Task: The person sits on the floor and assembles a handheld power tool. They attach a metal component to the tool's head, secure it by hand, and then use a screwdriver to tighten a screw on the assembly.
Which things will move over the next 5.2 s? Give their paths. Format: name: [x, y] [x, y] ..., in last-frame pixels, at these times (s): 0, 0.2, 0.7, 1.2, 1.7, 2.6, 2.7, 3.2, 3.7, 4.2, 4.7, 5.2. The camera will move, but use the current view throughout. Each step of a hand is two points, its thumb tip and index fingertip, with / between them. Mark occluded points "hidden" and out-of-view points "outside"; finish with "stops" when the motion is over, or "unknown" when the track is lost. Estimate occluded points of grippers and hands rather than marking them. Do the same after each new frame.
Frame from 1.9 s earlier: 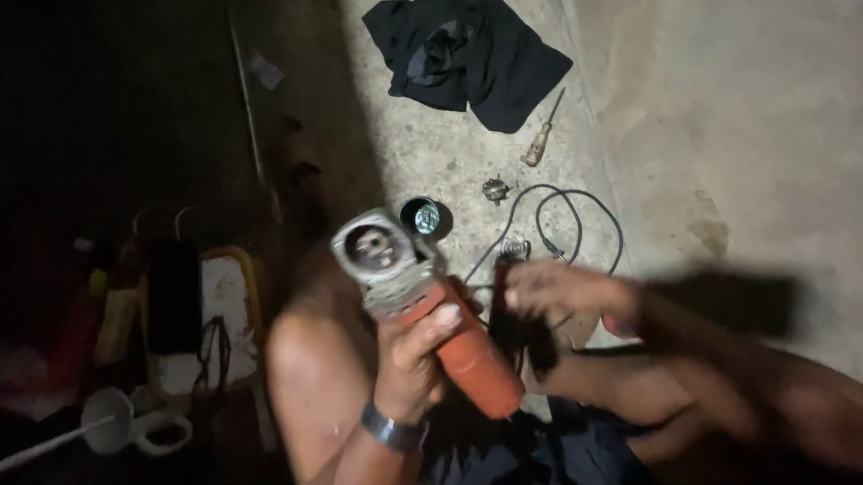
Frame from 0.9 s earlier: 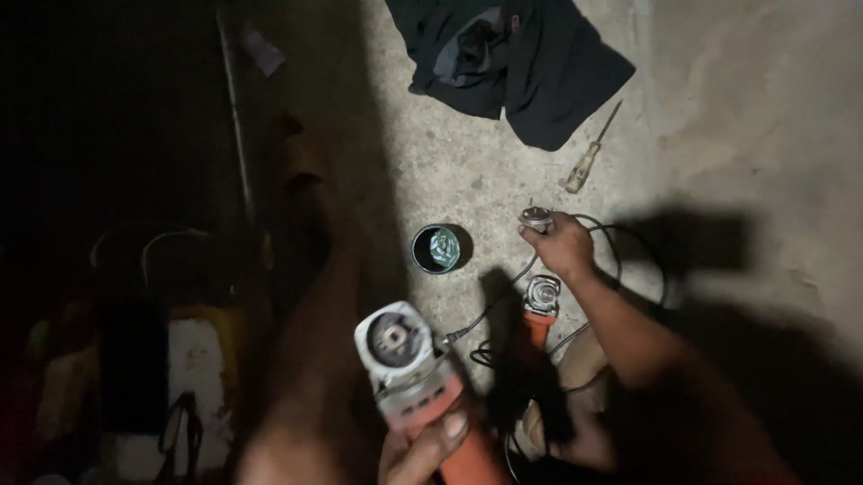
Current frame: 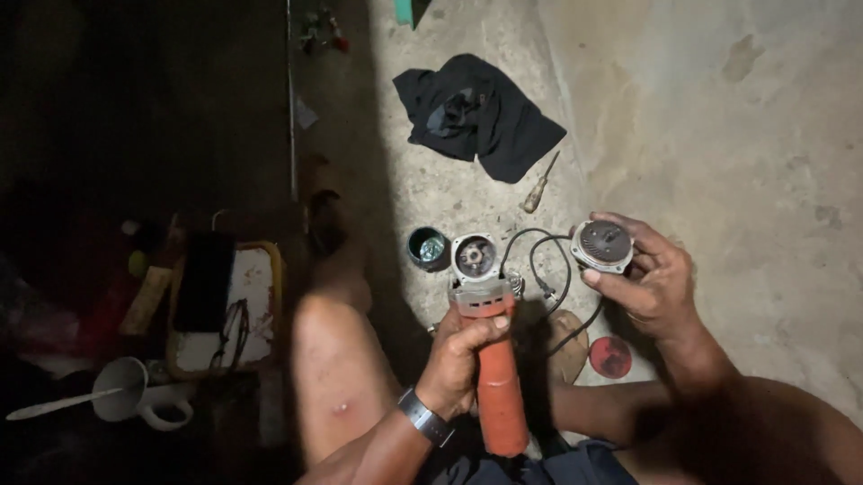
large orange angle grinder body: [491, 344] [496, 349] [507, 354] [507, 353] [508, 353] [507, 347] stops
metal gear cover with spindle: [603, 244] [596, 247] [584, 260] [578, 272] [570, 276] [550, 280] [549, 280] [547, 277] [550, 280] [554, 280] [554, 270] [552, 269]
left hand: [501, 325]/[505, 298] [508, 328]/[512, 299] [518, 343]/[527, 333] [515, 346]/[533, 329] [518, 348]/[532, 339] [527, 338]/[516, 303] [528, 336]/[513, 302] [536, 339]/[509, 308] stops
right hand: [587, 278]/[599, 221] [578, 276]/[610, 220] [570, 295]/[618, 245] [570, 310]/[618, 257] [570, 315]/[604, 256] [539, 300]/[555, 269] [538, 299]/[554, 268] [538, 295]/[554, 266] [534, 297]/[551, 267] [537, 300]/[554, 269] [545, 292]/[558, 260] [545, 290]/[557, 257]

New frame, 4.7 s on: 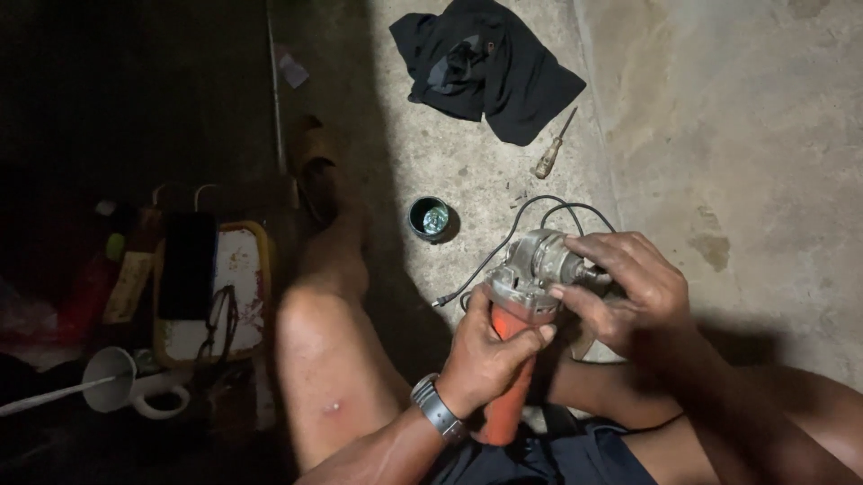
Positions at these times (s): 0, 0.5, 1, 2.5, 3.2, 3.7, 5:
large orange angle grinder body: [516, 337] [516, 336] [519, 342] [535, 364] stops
metal gear cover with spindle: [566, 264] [564, 263] [569, 266] [564, 283] [565, 289] [559, 291] [571, 305]
left hand: [545, 330]/[516, 291] [546, 334]/[513, 298] [547, 342]/[524, 292] [547, 364]/[556, 365] [538, 374]/[578, 347] [532, 377]/[566, 361] [558, 376]/[566, 322]
right hand: [554, 284]/[571, 248] [555, 282]/[570, 245] [554, 281]/[566, 241] [564, 306]/[572, 258] [589, 337]/[608, 233] [591, 343]/[607, 243] [562, 338]/[581, 281]

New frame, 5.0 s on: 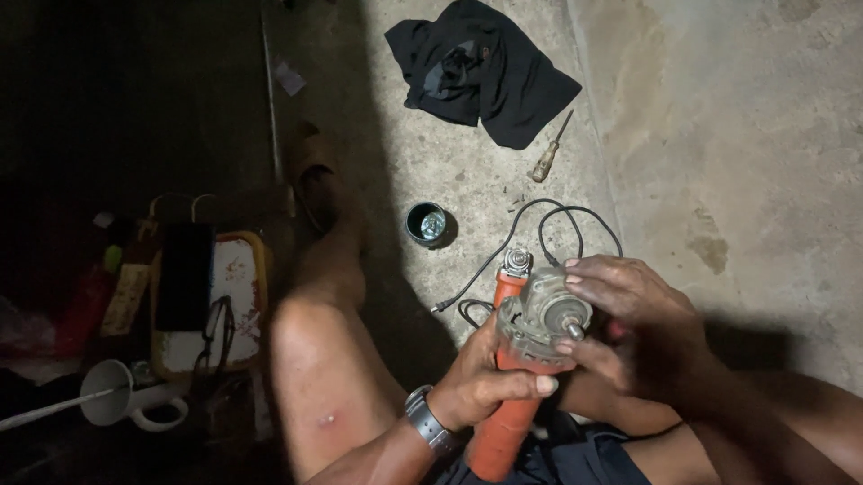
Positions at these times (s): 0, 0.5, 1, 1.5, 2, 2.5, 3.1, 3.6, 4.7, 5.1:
metal gear cover with spindle: [564, 311] [559, 306] [579, 365] [583, 374] [584, 346] [569, 316] [560, 302] [569, 322] stops
left hand: [551, 383]/[560, 328] [548, 379]/[556, 309] [548, 401]/[529, 314] [540, 398]/[526, 306] [549, 403]/[548, 326] [547, 385]/[549, 315] [541, 375]/[549, 306] [539, 395]/[567, 344] [547, 397]/[571, 350] [543, 405]/[567, 362]
right hand: [555, 345]/[572, 287] [544, 329]/[566, 283] [582, 378]/[581, 328] [550, 408]/[589, 347] [573, 370]/[571, 309] [556, 346]/[571, 282] [567, 328]/[565, 269] [569, 364]/[571, 292] [609, 335]/[577, 281] [597, 359]/[585, 283]

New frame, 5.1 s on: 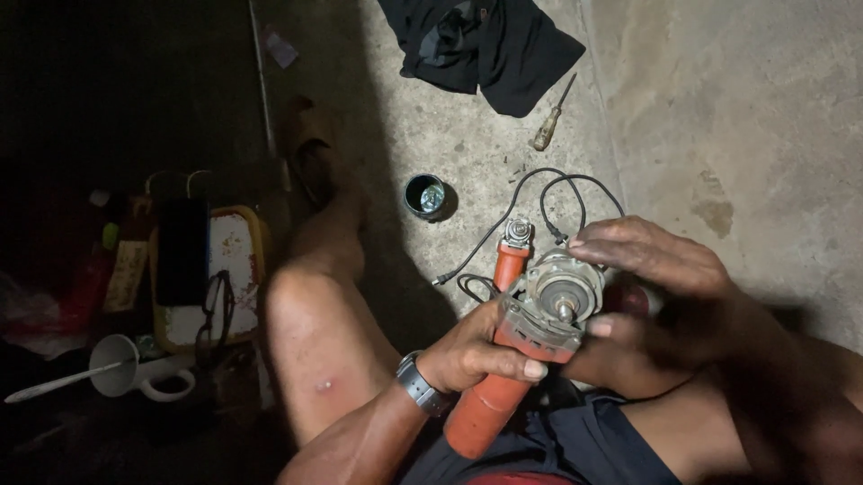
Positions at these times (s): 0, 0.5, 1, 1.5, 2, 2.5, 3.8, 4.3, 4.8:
large orange angle grinder body: [520, 353] [520, 353] [519, 341] [514, 337] [511, 338] [509, 336] [515, 343] [519, 355] [518, 355]
metal gear cover with spindle: [565, 292] [565, 283] [564, 265] [557, 259] [560, 260] [561, 260] [562, 270] [567, 283] [563, 287]
left hand: [538, 372]/[565, 330] [550, 359]/[573, 311] [552, 342]/[564, 296] [548, 331]/[551, 272] [552, 332]/[557, 288] [550, 329]/[535, 286] [551, 346]/[560, 298] [553, 363]/[577, 314] [550, 366]/[570, 309]
right hand: [593, 325]/[582, 249] [561, 303]/[565, 262] [550, 312]/[579, 230] [562, 279]/[558, 242] [534, 270]/[570, 249] [539, 275]/[572, 244] [568, 300]/[559, 241] [575, 311]/[559, 249] [567, 324]/[565, 245]

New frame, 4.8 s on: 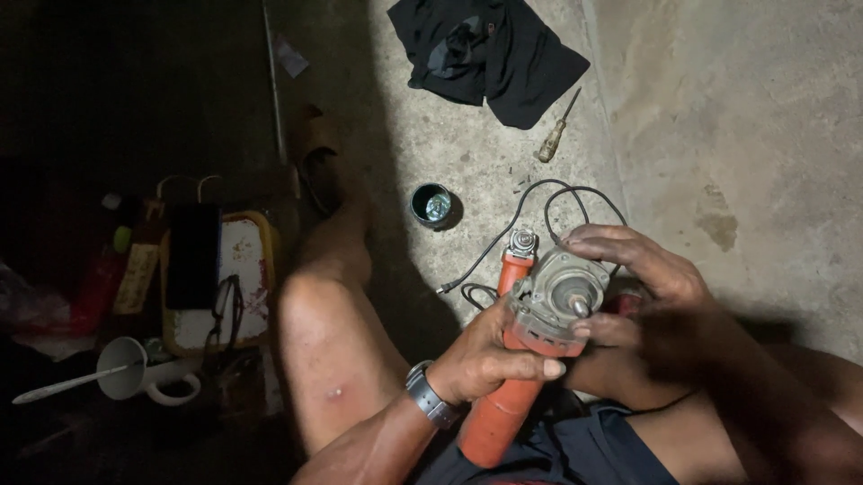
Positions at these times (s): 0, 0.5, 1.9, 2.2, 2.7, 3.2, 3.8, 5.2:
large orange angle grinder body: [527, 358] [526, 361] [523, 353] [522, 353] [524, 355] [522, 353] [518, 341] [515, 325]
metal gear cover with spindle: [572, 292] [577, 337] [546, 275] [545, 277] [547, 280] [546, 279] [537, 270] [530, 251]
left hand: [559, 370]/[578, 315] [557, 396]/[566, 316] [546, 355]/[549, 341] [545, 357]/[548, 349] [549, 355]/[559, 325] [542, 358]/[566, 324] [536, 345]/[552, 327] [534, 324]/[539, 316]
right hand: [575, 329]/[574, 252] [602, 367]/[592, 278] [546, 311]/[555, 247] [545, 308]/[553, 249] [545, 316]/[556, 252] [554, 322]/[570, 225] [543, 303]/[557, 227] [560, 274]/[553, 218]

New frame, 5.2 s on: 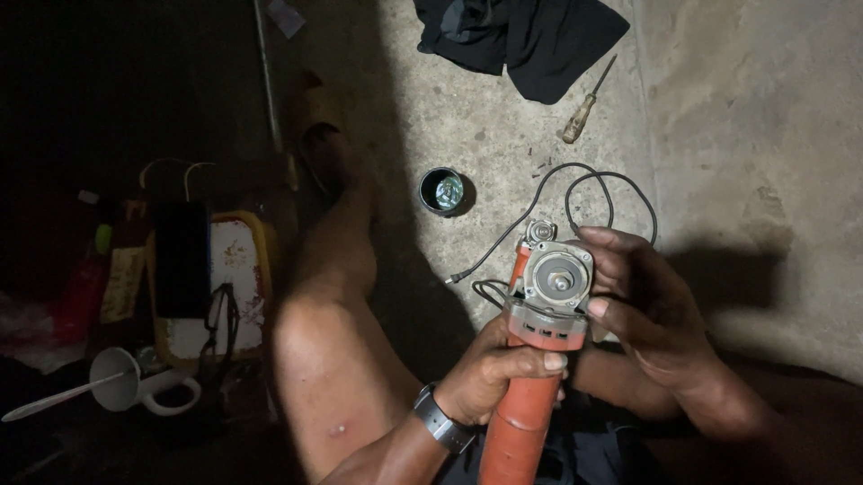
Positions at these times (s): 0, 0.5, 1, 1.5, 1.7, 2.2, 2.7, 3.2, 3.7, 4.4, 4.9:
large orange angle grinder body: [537, 361] [540, 363] [539, 365] [537, 372] [537, 372] [541, 379] [538, 374] [541, 367] [628, 417] [659, 409] [663, 426]
metal gear cover with spindle: [558, 276] [564, 280] [564, 280] [567, 290] [568, 290] [570, 303] [564, 296] [567, 286] [705, 327] [753, 336] [760, 376]
left hand: [560, 364]/[564, 351] [563, 365]/[584, 325] [564, 368]/[567, 347] [566, 374]/[586, 319] [566, 373]/[586, 327] [564, 390]/[598, 340] [559, 385]/[572, 365] [563, 376]/[574, 357] [667, 427]/[676, 410] [717, 419]/[719, 372] [725, 470]/[710, 384]
right hand: [593, 309]/[587, 238] [593, 306]/[576, 256] [586, 293]/[571, 257] [585, 327]/[584, 261] [598, 314]/[587, 226] [593, 338]/[593, 233] [584, 328]/[584, 231] [605, 315]/[590, 224] [862, 299]/[702, 226] [847, 342]/[714, 271] [859, 368]/[705, 292]

